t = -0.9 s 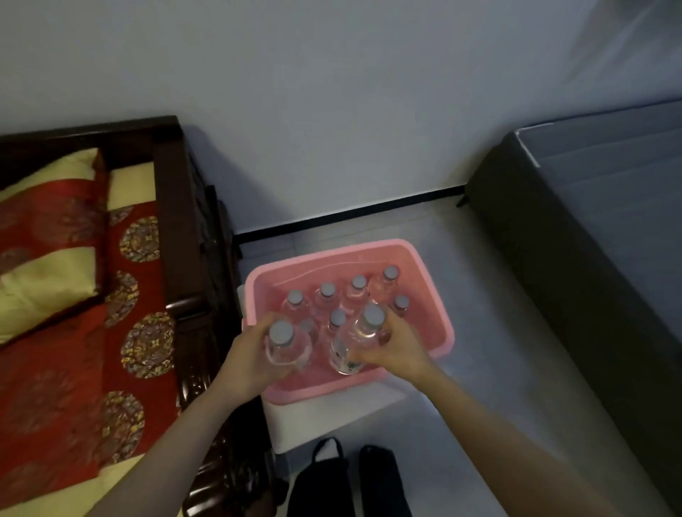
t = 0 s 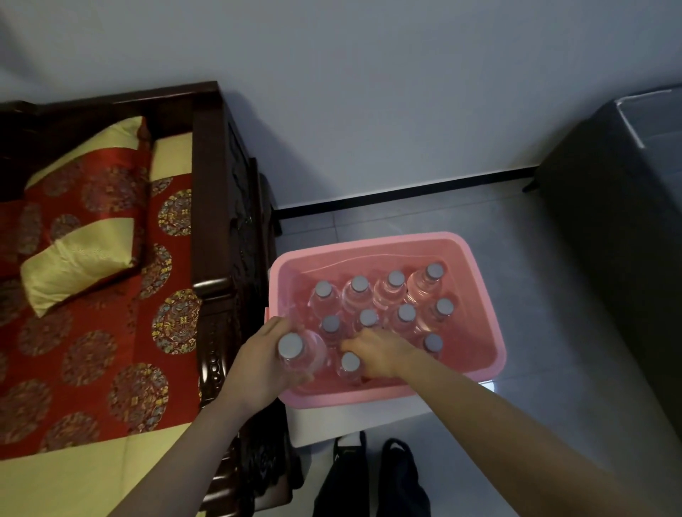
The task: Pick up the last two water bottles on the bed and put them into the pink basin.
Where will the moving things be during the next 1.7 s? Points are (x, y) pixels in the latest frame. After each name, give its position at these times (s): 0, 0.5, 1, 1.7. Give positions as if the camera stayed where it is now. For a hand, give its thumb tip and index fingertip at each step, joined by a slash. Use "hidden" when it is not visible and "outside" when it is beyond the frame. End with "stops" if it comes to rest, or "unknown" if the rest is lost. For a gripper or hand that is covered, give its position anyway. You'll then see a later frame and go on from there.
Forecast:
clear water bottle with grey cap: (300, 352) (319, 361) (321, 366) (315, 373)
left hand: (314, 381)/(306, 335) (320, 375)/(331, 342) (310, 368)/(335, 342) (305, 367)/(313, 361)
right hand: (369, 370)/(350, 356) (386, 353)/(375, 343) (442, 336)/(436, 314) (483, 334)/(481, 291)

